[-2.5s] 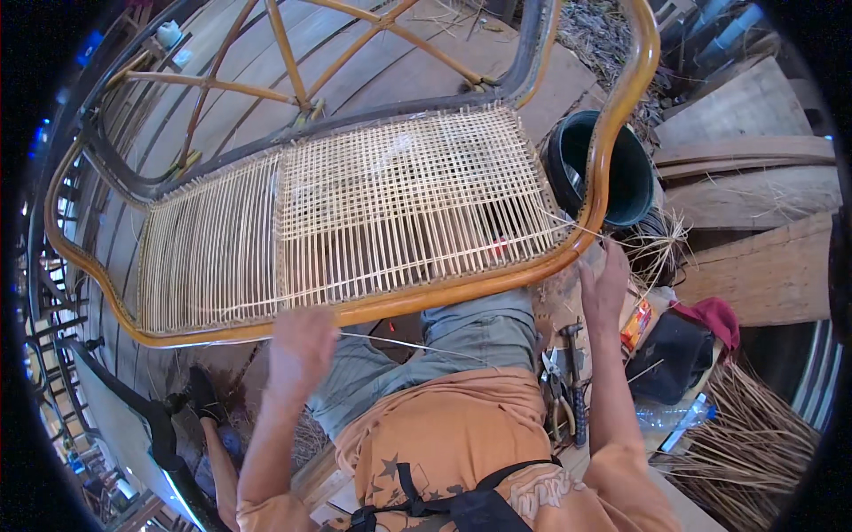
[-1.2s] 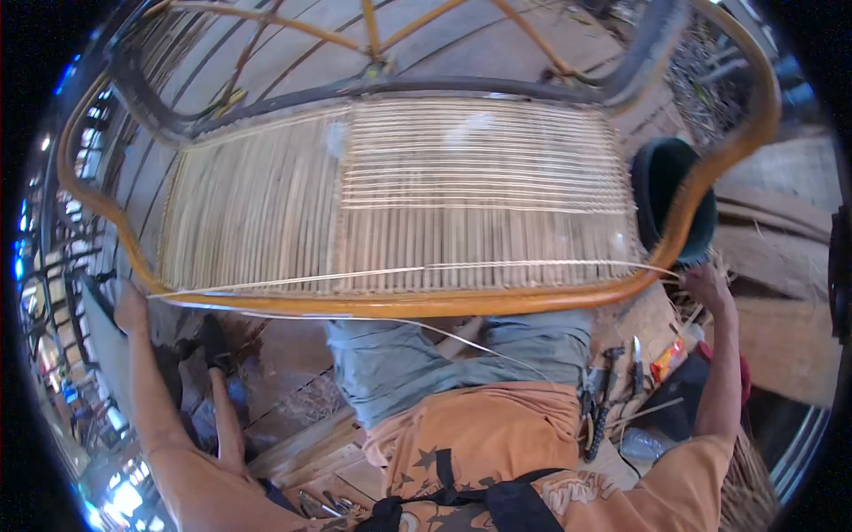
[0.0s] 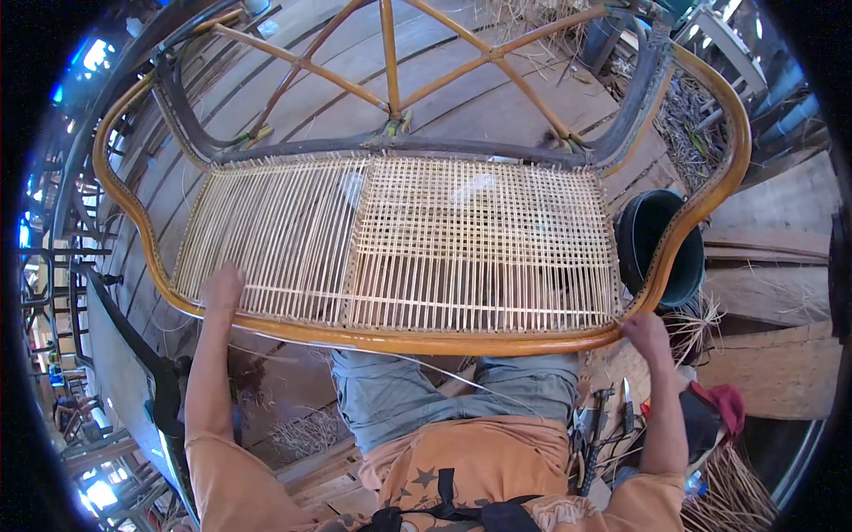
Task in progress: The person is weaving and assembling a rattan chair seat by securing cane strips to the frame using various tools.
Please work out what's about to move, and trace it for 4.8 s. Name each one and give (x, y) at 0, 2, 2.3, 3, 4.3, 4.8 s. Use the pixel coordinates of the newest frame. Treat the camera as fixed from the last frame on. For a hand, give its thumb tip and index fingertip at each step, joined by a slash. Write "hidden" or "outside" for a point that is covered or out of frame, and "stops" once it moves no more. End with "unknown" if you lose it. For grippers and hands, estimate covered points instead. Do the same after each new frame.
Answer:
long thin cane strip: (406, 303) (416, 288) stops
left hand: (248, 273)/(239, 275) (309, 344)/(302, 336) (484, 333)/(471, 328) (472, 318)/(461, 279) (429, 338)/(420, 308) (533, 368)/(533, 348)
right hand: (632, 327)/(636, 330) (695, 259)/(680, 269) (651, 284)/(644, 278) (790, 283)/(783, 279) (656, 267)/(652, 267) (656, 325)/(649, 318)

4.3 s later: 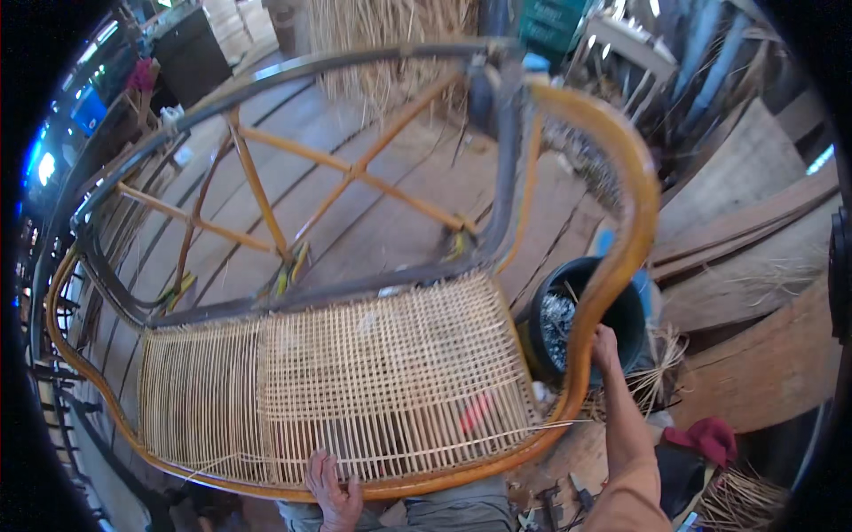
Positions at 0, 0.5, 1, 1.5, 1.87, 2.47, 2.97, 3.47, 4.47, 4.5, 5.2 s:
long thin cane strip: hidden (494, 474) (406, 494) (375, 456) (522, 435) (483, 442) (453, 456) (440, 470) (517, 393) stops
left hand: (346, 483)/(327, 462) (437, 506)/(435, 486) (378, 503)/(388, 493) (167, 455)/(187, 456) (164, 416)/(181, 421) (468, 450)/(469, 440) (452, 464)/(448, 453) (434, 473)/(430, 466) (514, 420)/(503, 410) (516, 422)/(504, 413) (512, 414)/(510, 405)
right hand: (585, 329)/(581, 329) (568, 437)/(558, 430) (426, 491)/(433, 478) (667, 349)/(666, 347) (801, 292)/(796, 284) (490, 428)/(485, 424) (458, 457)/(453, 441) (447, 469)/(447, 461) (518, 389)/(525, 384) stops

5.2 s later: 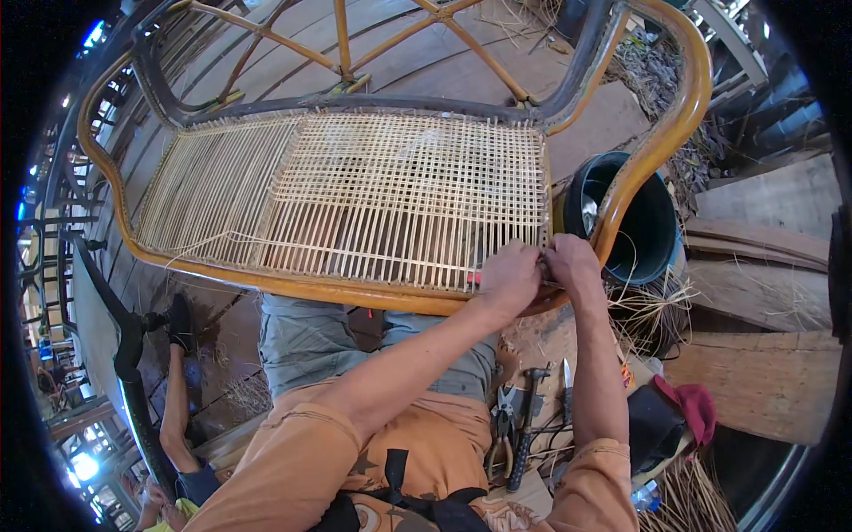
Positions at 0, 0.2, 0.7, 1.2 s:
left hand: (533, 267)/(533, 258) (526, 254)/(528, 248) (524, 244)/(525, 241) (523, 250)/(523, 248)

